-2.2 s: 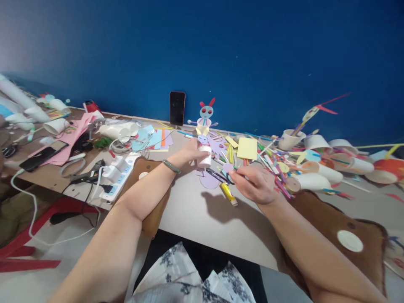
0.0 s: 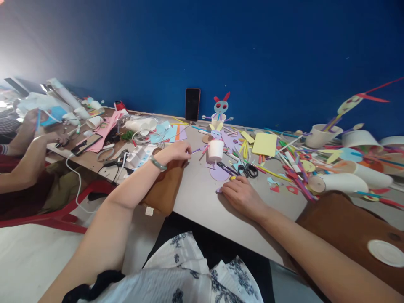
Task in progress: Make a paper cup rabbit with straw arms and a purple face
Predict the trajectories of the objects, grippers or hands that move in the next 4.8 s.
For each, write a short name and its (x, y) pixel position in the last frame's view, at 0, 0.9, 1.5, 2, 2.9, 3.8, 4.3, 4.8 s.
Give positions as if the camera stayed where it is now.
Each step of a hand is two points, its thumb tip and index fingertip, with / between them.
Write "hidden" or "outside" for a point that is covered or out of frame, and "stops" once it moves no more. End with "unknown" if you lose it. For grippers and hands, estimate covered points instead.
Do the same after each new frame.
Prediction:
yellow glue stick: (233, 178) (233, 178) (233, 178) (233, 178) (233, 178) (247, 172) (250, 169) (242, 178)
small purple paper cutout: (218, 190) (218, 191) (228, 182) hidden hidden hidden (232, 192) (231, 191)
left hand: (188, 157)/(190, 156) (209, 143)/(209, 145) (212, 164)/(217, 166) (221, 161)/(220, 161) (214, 158)/(214, 159) (227, 190)/(225, 194) (224, 192)/(225, 195) (220, 192)/(229, 193)
right hand: (223, 189)/(223, 194) (224, 190)/(221, 195) (231, 184)/(228, 184) (240, 171)/(238, 175) (242, 175)/(240, 177) (243, 176)/(248, 181) (249, 169)/(245, 173) (238, 183)/(243, 184)

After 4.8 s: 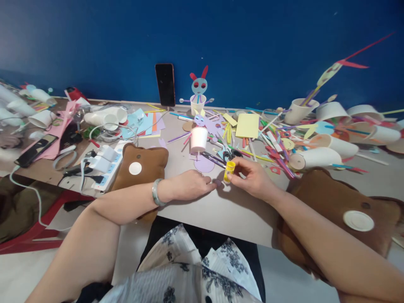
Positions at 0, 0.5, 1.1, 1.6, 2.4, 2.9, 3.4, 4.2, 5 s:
yellow glue stick: (229, 172) (226, 169) (234, 164) (236, 163) (237, 161) (236, 162) (234, 163) (227, 170) (219, 176)
left hand: (206, 185)/(216, 183) (204, 185)/(215, 183) (214, 187)/(209, 184) (215, 182)/(214, 180) (216, 182)/(215, 184) (214, 181)/(215, 182) (216, 180)/(213, 183) (213, 193)/(214, 185) (213, 194)/(210, 190)
right hand: (224, 174)/(229, 173) (224, 173)/(225, 168) (228, 167)/(234, 164) (228, 163)/(235, 162) (229, 162)/(237, 162) (229, 163)/(236, 163) (228, 163)/(234, 164) (225, 173)/(226, 170) (219, 181)/(218, 181)

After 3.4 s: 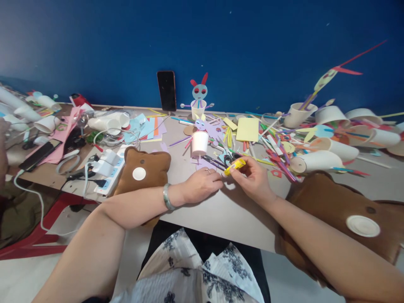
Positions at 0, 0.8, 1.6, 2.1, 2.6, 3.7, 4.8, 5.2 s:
yellow glue stick: (235, 167) (229, 174) (222, 181) (221, 182) (223, 181) (224, 182) (220, 181) (229, 176)
left hand: (218, 184)/(215, 187) (214, 197)/(215, 189) stops
right hand: (229, 167)/(235, 168) (226, 177)/(227, 174) (220, 185)/(219, 185) (220, 187)/(220, 187) (222, 184)/(221, 184) (224, 188)/(222, 187) (219, 187)/(217, 185) (227, 179)/(227, 176)

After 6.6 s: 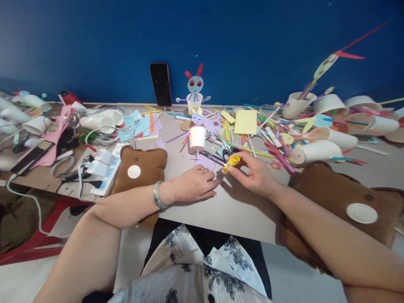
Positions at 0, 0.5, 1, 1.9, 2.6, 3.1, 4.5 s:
yellow glue stick: (231, 163) (230, 165) (230, 165) (229, 167) (217, 177) (219, 177) (226, 174)
left hand: (216, 192)/(216, 183) (219, 203)/(216, 186) (219, 195)/(209, 185) (218, 204)/(212, 188) (214, 204)/(208, 192) (213, 204)/(205, 193) (214, 200)/(210, 191)
right hand: (227, 167)/(229, 162) (226, 169)/(228, 165) (225, 169)/(229, 166) (223, 172)/(226, 169) (217, 181)/(216, 182) (219, 183)/(217, 181) (224, 180)/(223, 179)

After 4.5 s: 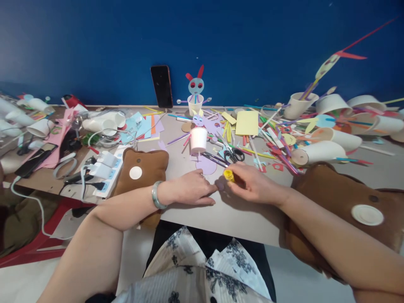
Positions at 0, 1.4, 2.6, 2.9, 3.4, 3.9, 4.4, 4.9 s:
paper cup rabbit with purple face and yellow ears: (198, 140) (215, 126) (209, 148) (210, 147) (233, 137) (229, 139) (223, 146) (214, 152)
yellow glue stick: (229, 175) (252, 163) stops
left hand: (216, 201)/(211, 192) (207, 155)/(200, 157) (214, 167)/(211, 142) (213, 165)/(206, 141) (212, 172)/(209, 163) (216, 187)/(214, 187) (203, 139)/(201, 146) (206, 147)/(198, 148)
right hand: (225, 181)/(225, 180) (222, 130)/(220, 132) (218, 156)/(219, 151) (215, 158)/(228, 129) (232, 141)/(238, 124) (230, 141)/(234, 123) (224, 148)/(226, 134) (217, 154)/(219, 143)

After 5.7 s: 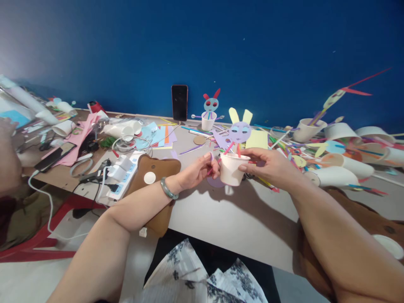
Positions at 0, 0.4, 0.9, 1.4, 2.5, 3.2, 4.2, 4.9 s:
paper cup rabbit with purple face and yellow ears: (232, 168) (231, 169) (233, 167) (236, 173) (233, 187) (226, 179) (223, 184) (224, 185)
left hand: (212, 151)/(215, 172) (223, 161)/(219, 180) (228, 170)/(219, 183) (220, 167)/(220, 181) (227, 179)/(228, 177) (223, 162)/(218, 165) (227, 175)/(226, 175) (227, 177)/(227, 177)
right hand: (235, 163)/(238, 157) (230, 174)/(231, 178) (231, 179)/(225, 183) (251, 163)/(253, 162) (243, 174)/(248, 170) (233, 171)/(235, 172) (224, 172)/(228, 174) (222, 172)/(228, 175)

